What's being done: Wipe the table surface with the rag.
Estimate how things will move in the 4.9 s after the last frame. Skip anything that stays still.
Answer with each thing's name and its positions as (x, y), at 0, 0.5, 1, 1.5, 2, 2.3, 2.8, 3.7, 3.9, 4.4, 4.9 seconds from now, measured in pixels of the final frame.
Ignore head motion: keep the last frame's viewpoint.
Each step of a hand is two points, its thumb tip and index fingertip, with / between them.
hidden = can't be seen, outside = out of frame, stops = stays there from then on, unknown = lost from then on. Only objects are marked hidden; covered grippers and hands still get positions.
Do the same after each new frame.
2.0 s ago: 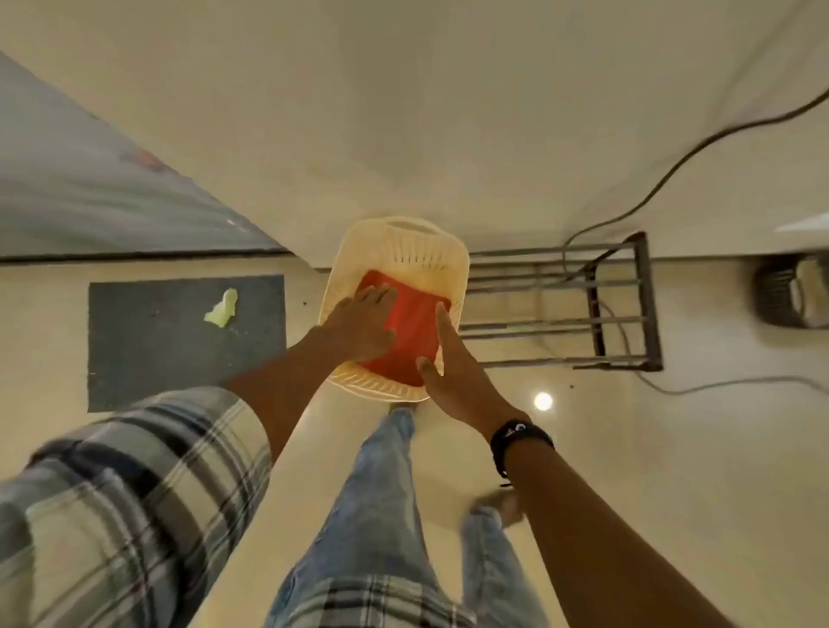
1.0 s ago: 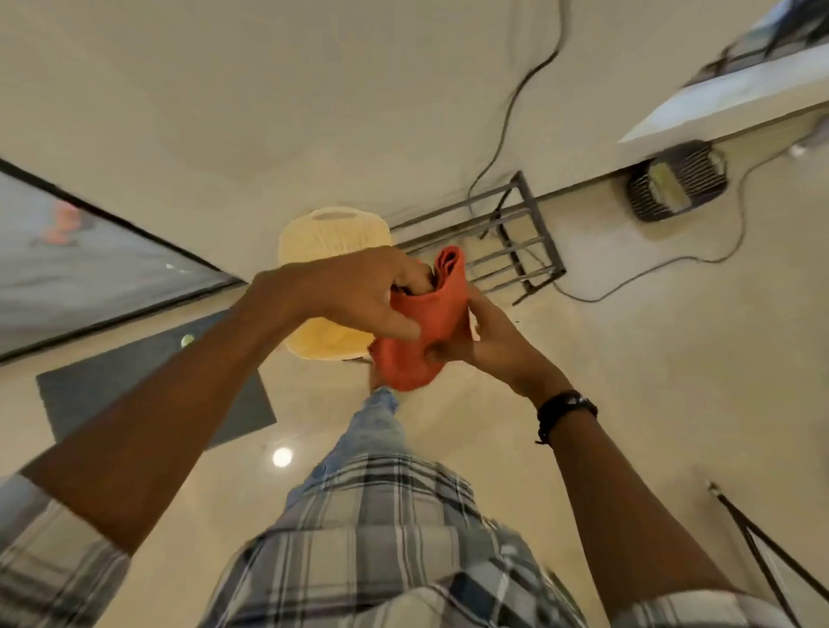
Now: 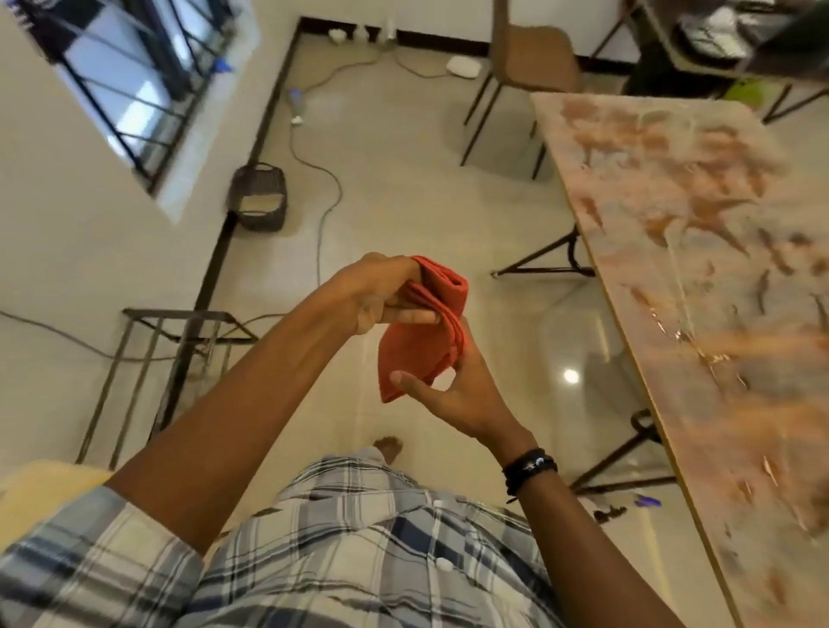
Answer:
red rag: (422, 330) (570, 308) (676, 419) (798, 530) (823, 589) outside outside outside outside outside (811, 609)
left hand: (422, 280)/(432, 286) (559, 269)/(548, 282) (696, 399)/(684, 408) (801, 486)/(801, 500) (772, 501)/(770, 487) (767, 484)/(751, 456) (759, 487)/(748, 452) (766, 491)/(750, 460) (770, 492)/(752, 462) (759, 495)/(753, 464) (777, 493)/(754, 463)
right hand: (396, 375)/(423, 307) (598, 315)/(593, 303) (733, 436)/(708, 421) (821, 530)/outside (804, 597)/outside (756, 537)/(819, 575) outside outside outside outside outside/(748, 593)

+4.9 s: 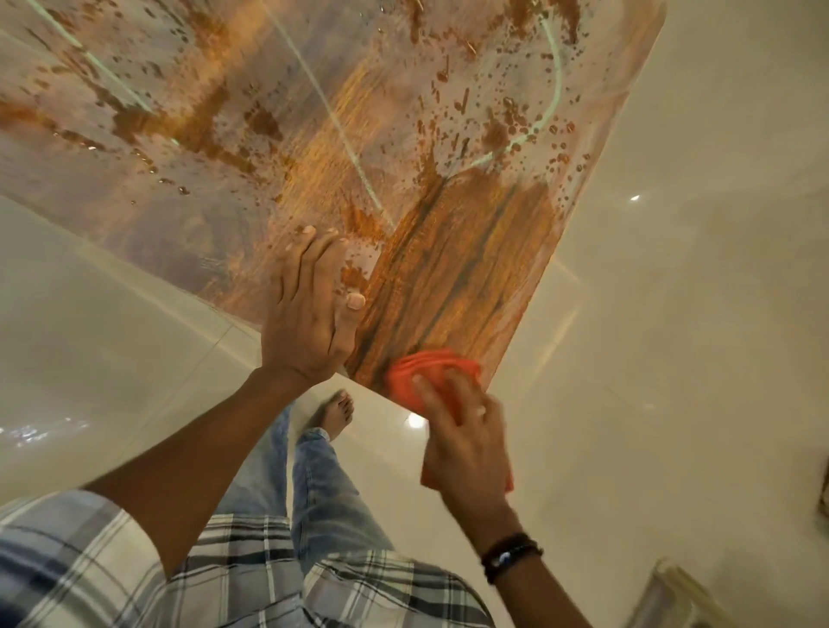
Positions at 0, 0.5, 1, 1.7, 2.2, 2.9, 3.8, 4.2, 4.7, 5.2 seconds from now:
red rag: (438, 392) (475, 323) (524, 211) (479, 155) (415, 307) (453, 250) (502, 153) (516, 98) (554, 56) (544, 148)
left hand: (354, 282)/(337, 240) (352, 283)/(338, 241) (353, 285)/(339, 239) (307, 229)/(293, 195) (306, 233)/(299, 197) (406, 74)/(394, 52) (429, 65)/(423, 46) (427, 59)/(420, 42) (428, 59)/(421, 47) (429, 68)/(424, 47)
right hand: (430, 427)/(419, 379) (459, 348)/(458, 309) (522, 219)/(524, 191) (481, 166)/(478, 137) (422, 341)/(404, 294) (459, 281)/(446, 236) (500, 180)/(493, 138) (511, 121)/(508, 81) (562, 71)/(553, 43) (549, 171)/(536, 136)

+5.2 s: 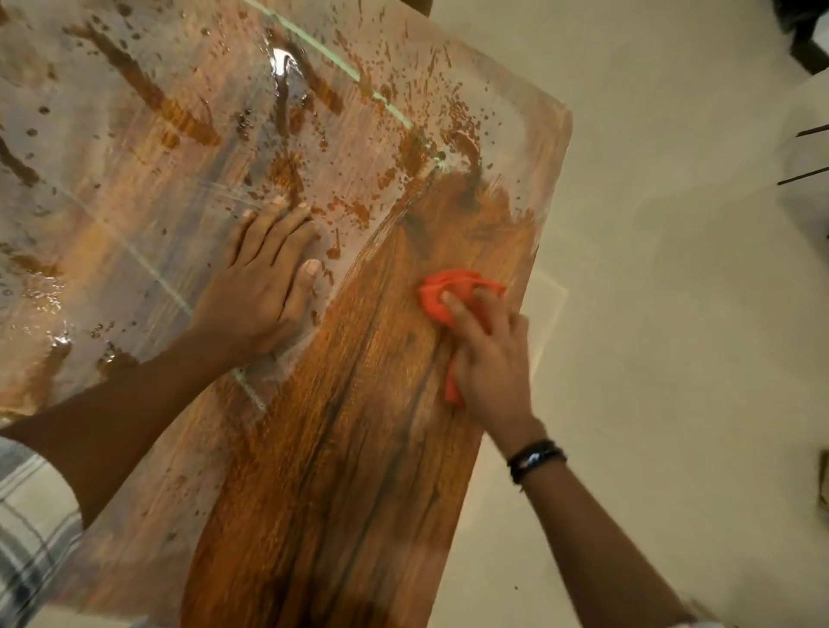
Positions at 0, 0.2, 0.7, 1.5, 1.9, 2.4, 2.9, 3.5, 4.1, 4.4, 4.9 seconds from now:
red rag: (457, 308) (517, 231) (489, 304) (407, 221) (476, 87) (494, 97) (490, 212) (495, 167) (462, 47) (362, 194) (413, 71)
left hand: (309, 260)/(306, 222) (306, 258)/(305, 221) (328, 185)/(313, 166) (335, 146)/(324, 110) (334, 142)/(323, 109) (331, 137)/(321, 108) (332, 136)/(322, 111) (329, 135)/(318, 113) (326, 135)/(312, 107) (323, 128)/(307, 99) (322, 129)/(311, 100)
right hand: (467, 334)/(447, 294) (523, 245)/(513, 217) (491, 326)/(480, 287) (407, 253)/(389, 211) (474, 100)/(467, 68) (503, 116)/(491, 84) (494, 239)/(480, 197) (501, 184)/(492, 150) (465, 52)/(461, 28) (357, 230)/(331, 189) (413, 87)/(404, 49)

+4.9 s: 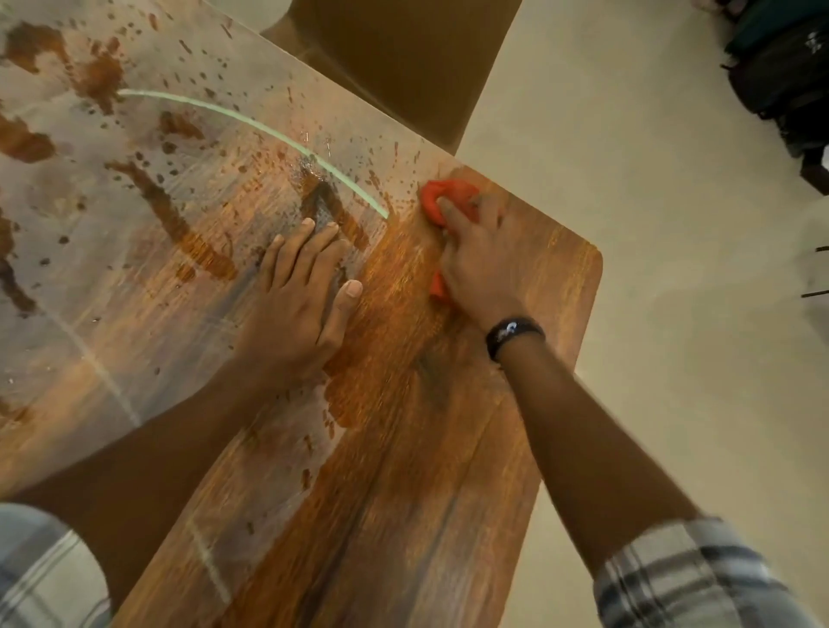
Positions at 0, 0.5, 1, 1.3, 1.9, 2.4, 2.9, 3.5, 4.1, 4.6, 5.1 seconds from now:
red rag: (447, 215) (487, 211) (333, 460) (417, 340) (369, 355) (202, 557) (207, 483) (283, 511) (262, 576) outside outside
left hand: (349, 278)/(342, 241) (348, 276)/(343, 242) (285, 399)/(282, 352) (146, 545)/(158, 474) (133, 546)/(152, 478) (128, 546)/(150, 475) (108, 557)/(139, 479) outside/(7, 592) outside/(11, 595) outside outside
right hand: (446, 230)/(440, 194) (488, 223)/(486, 192) (333, 505)/(306, 450) (414, 354)/(413, 315) (381, 375)/(368, 333) (199, 607)/(166, 551) (201, 524)/(184, 463) (274, 544)/(272, 484) (251, 613)/(253, 547) outside outside

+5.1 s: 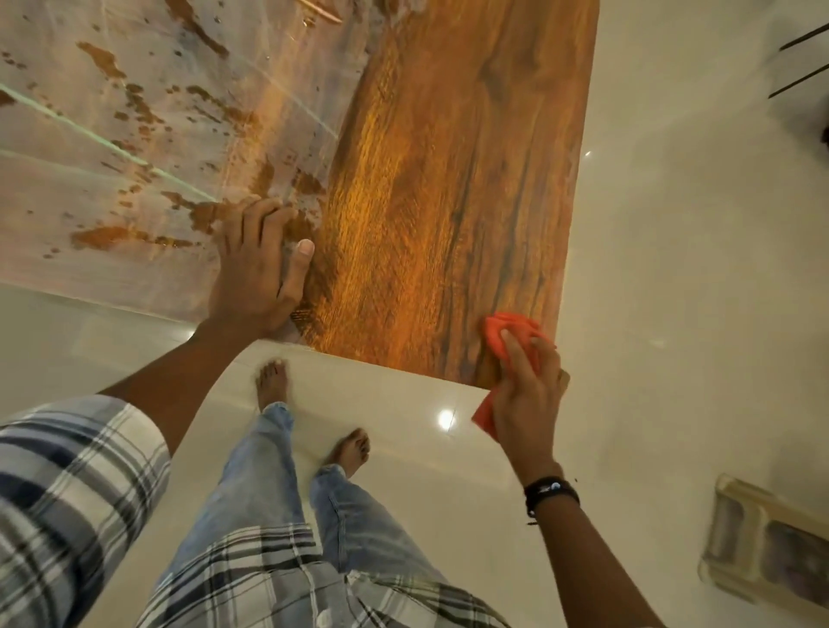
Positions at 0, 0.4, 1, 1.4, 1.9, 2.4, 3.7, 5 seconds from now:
red rag: (510, 350) (319, 313) (305, 173) (318, 189) (257, 290) (339, 67) outside outside
left hand: (302, 238)/(289, 217) (254, 222)/(260, 208) (206, 195)/(203, 175) (205, 195)/(205, 177) (187, 155)/(209, 158) (238, 23)/(248, 38) (256, 31)/(253, 19) outside
right hand: (506, 368)/(502, 334) (327, 345)/(298, 300) (307, 194)/(287, 160) (326, 222)/(296, 183) (283, 340)/(230, 286) (342, 82)/(325, 47) outside outside

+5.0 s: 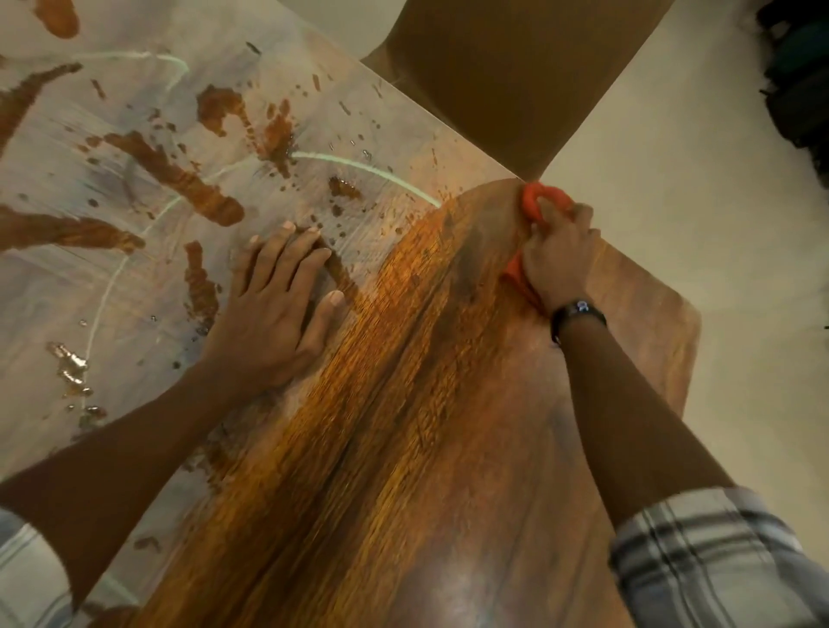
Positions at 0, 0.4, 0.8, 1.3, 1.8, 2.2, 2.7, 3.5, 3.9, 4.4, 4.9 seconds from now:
red rag: (543, 219) (436, 286) (561, 217) (686, 315) (520, 183) (338, 293) (384, 180) (235, 396) (271, 423) outside (10, 623)
left hand: (334, 294)/(321, 251) (327, 292)/(316, 257) (329, 292)/(320, 256) (330, 293)/(320, 255) (327, 289)/(321, 252) (322, 286)/(312, 239) (316, 284)/(306, 237) (153, 427)/(175, 347) (144, 430)/(176, 357) (11, 502)/(83, 437) outside
right hand: (539, 225)/(537, 196) (437, 312)/(431, 267) (558, 222)/(554, 197) (694, 327)/(685, 311) (520, 181)/(516, 157) (327, 346)/(306, 320) (377, 195)/(374, 161) (212, 444)/(203, 384) (286, 451)/(252, 401) outside outside

